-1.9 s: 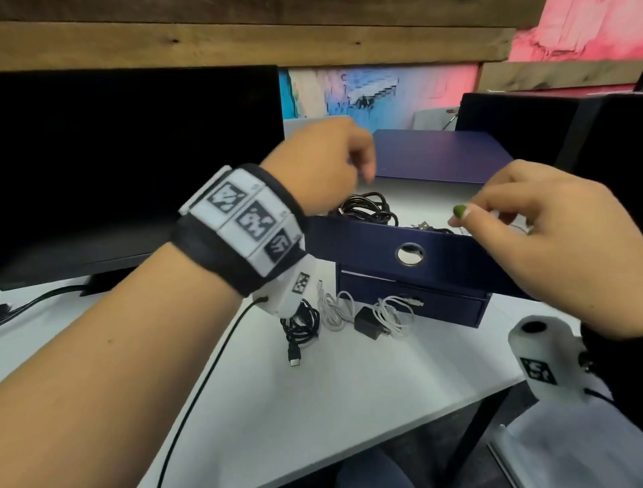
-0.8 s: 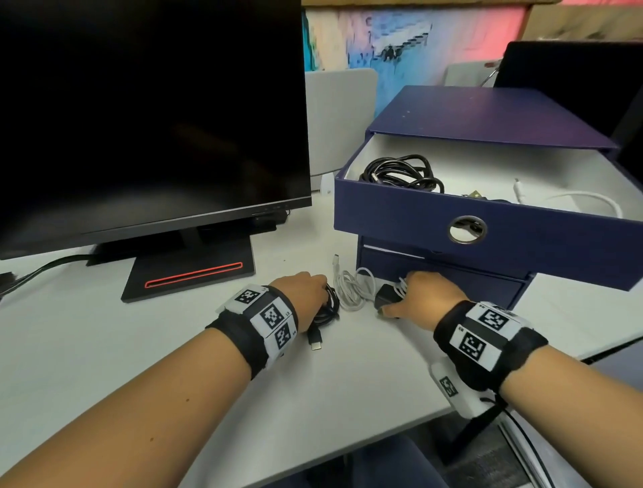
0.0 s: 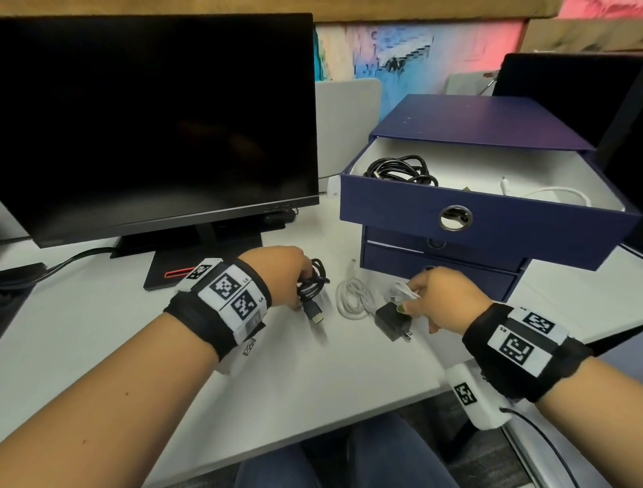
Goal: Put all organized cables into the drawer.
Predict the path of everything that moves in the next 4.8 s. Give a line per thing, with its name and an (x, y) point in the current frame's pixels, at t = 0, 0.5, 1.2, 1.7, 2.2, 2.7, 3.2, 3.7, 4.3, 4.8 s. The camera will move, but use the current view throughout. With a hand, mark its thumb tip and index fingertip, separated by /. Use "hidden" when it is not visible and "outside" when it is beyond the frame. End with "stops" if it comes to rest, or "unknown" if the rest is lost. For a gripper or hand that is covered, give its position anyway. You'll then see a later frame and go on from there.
coiled black USB cable: (312, 282) (302, 140) (466, 132) (473, 152) (464, 163) (461, 164) (461, 174) (465, 167) (478, 167) (478, 167)
coiled white cable: (404, 294) (388, 296) (538, 145) (530, 159) (514, 171) (506, 170) (528, 175) stops
left hand: (303, 307)/(307, 282) (289, 172)/(300, 136) (451, 150)/(456, 132) (466, 149)/(477, 137) (431, 150)/(454, 156) (436, 145)/(462, 162) (455, 158)/(445, 159) (418, 125)/(445, 137) (291, 201)/(309, 214) (377, 281)/(354, 265)
right hand: (400, 304)/(407, 296) (418, 322)/(391, 301) (565, 134)/(532, 136) (545, 148)/(533, 146) (525, 176)/(514, 156) (520, 177)/(520, 166) (501, 140)/(479, 128) (468, 184)/(479, 183) (504, 146)/(487, 154) (380, 339)/(393, 319)

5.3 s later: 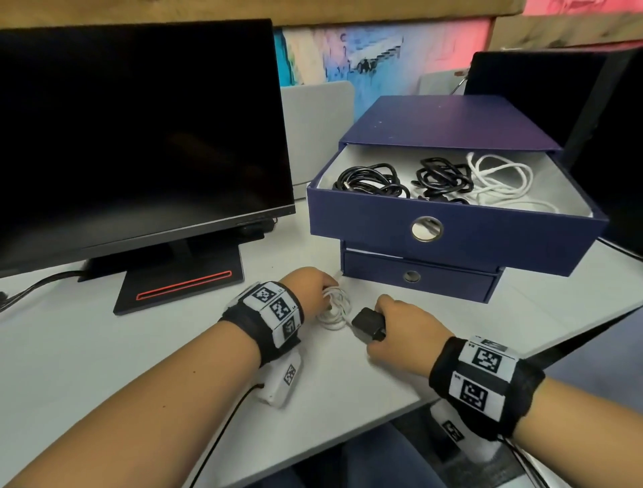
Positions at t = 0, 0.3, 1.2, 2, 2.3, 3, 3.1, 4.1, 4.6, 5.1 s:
black charger with coiled white cord: (351, 316) (346, 318) (439, 92) (401, 154) (399, 164) (396, 168) (390, 166) (407, 189) hidden hidden
dark blue drawer with ring pull: (434, 218) (434, 218) (434, 218) (434, 218) (434, 218) (434, 218) (434, 218) (433, 220) (436, 214) (432, 185)
left hand: (326, 300)/(336, 290) (311, 310)/(337, 295) (351, 103)/outside (369, 136)/(389, 137) (358, 147)/(384, 158) (360, 151)/(404, 146) (351, 147)/(401, 143) (408, 174)/(404, 170) (385, 214)/(411, 127) (398, 177)/(391, 138)
right hand: (370, 342)/(378, 321) (363, 346)/(356, 289) (485, 142)/(460, 63) (412, 175)/(426, 151) (407, 179)/(421, 165) (406, 162)/(420, 163) (409, 165)/(416, 173) (506, 264)/(464, 144) (508, 235)/(465, 140) (480, 197)/(475, 141)

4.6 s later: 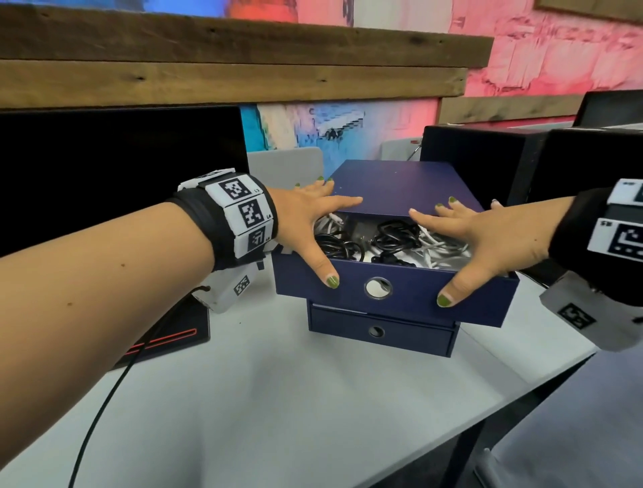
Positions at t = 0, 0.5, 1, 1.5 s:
dark blue drawer with ring pull: (384, 279) (384, 249) (386, 234) (384, 236)
left hand: (335, 282)/(361, 199) (352, 242)/(346, 206) (345, 214)/(343, 202) (322, 197)/(323, 184)
right hand: (441, 304)/(407, 212) (423, 262)/(419, 210) (421, 239)/(423, 213) (393, 226)/(431, 222)

